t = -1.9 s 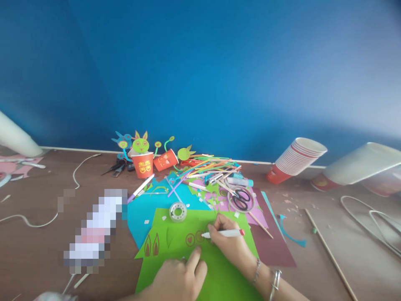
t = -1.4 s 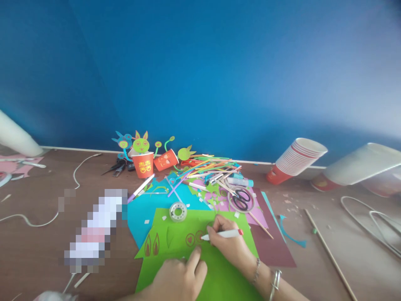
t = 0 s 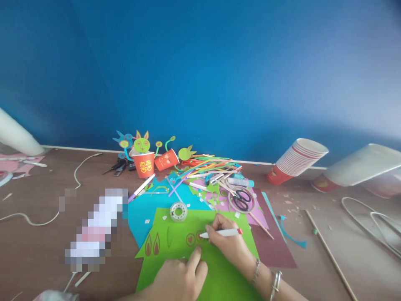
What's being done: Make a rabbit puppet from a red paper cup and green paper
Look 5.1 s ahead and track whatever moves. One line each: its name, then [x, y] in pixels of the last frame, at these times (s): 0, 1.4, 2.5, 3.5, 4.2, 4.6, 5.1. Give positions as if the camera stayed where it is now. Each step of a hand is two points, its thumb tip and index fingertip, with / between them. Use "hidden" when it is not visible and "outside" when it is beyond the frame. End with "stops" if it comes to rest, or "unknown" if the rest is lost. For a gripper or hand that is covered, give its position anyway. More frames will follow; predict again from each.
white marker with red end: [221, 233] [235, 224] [233, 224] [235, 225] [234, 227] [236, 224] [240, 225]
green paper piece with red drawings: [190, 239] [185, 239] [180, 242] stops
left hand: [192, 275]/[195, 271] [194, 274]/[201, 262] [191, 269]/[199, 256] [189, 270]/[195, 265] [190, 270]/[197, 263] [189, 269]/[198, 261] [190, 269]/[200, 257]
right hand: [207, 227]/[215, 235] [224, 210]/[224, 224] [217, 214]/[221, 225] [222, 221]/[230, 228] [221, 224]/[229, 230] [222, 222]/[230, 228] [224, 217]/[233, 228]

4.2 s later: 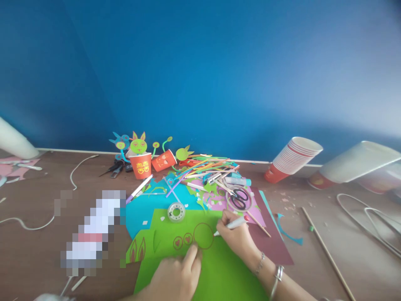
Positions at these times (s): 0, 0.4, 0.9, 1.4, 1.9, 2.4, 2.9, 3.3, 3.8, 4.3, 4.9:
white marker with red end: [232, 226] [233, 223] [237, 224] [221, 235] stops
right hand: [219, 224]/[227, 229] [220, 221]/[228, 227] [221, 216]/[230, 227] [207, 229]/[213, 234] [205, 230]/[212, 236] [205, 230]/[211, 235] [206, 228]/[214, 234] [208, 228]/[215, 234] [209, 228]/[216, 234] [210, 230]/[217, 236] [208, 231]/[215, 237]

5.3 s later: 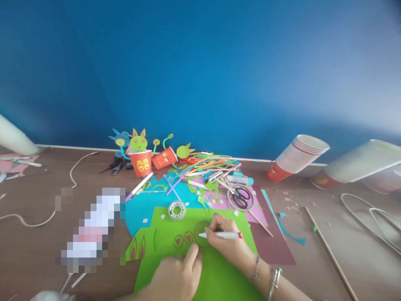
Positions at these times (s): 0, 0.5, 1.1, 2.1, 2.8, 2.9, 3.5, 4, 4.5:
white marker with red end: [221, 235] [223, 230] [230, 231] [226, 230] [229, 230] [230, 230] [230, 231] [227, 232] [230, 227]
left hand: [189, 270]/[195, 261] [189, 270]/[198, 259] [189, 267]/[201, 251] stops
right hand: [207, 230]/[214, 236] [208, 222]/[215, 229] [214, 224]/[222, 231] [211, 225]/[218, 231] [216, 224]/[223, 230] [216, 224]/[224, 230] [216, 227]/[225, 233] [214, 227]/[221, 233] [214, 219]/[221, 228]

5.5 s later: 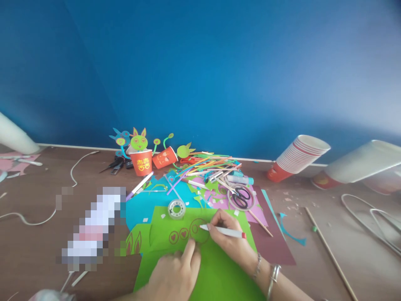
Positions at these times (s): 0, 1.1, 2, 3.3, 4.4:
white marker with red end: [222, 231] [215, 228] [219, 226] [222, 225] [226, 225]
right hand: [208, 225]/[215, 231] [201, 224]/[207, 229] [205, 220]/[211, 227] [208, 219]/[214, 226] [212, 218]/[220, 226]

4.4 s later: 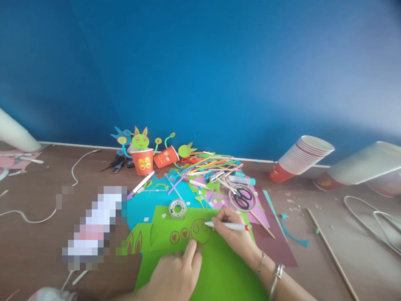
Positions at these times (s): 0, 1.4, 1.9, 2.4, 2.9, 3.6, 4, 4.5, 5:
white marker with red end: [227, 226] [235, 226] [219, 230] stops
right hand: [213, 219]/[221, 227] [220, 215]/[226, 226] [207, 225]/[215, 231] stops

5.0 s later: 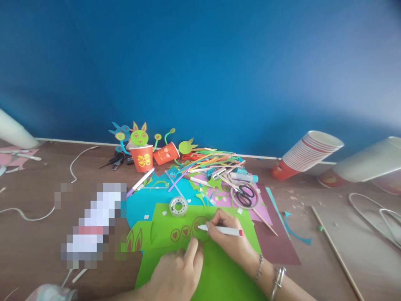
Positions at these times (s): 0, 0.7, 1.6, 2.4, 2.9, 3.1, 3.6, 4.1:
white marker with red end: [221, 230] [220, 229] [230, 226] stops
right hand: [208, 223]/[216, 230] [207, 223]/[215, 231] [215, 219]/[223, 226] stops

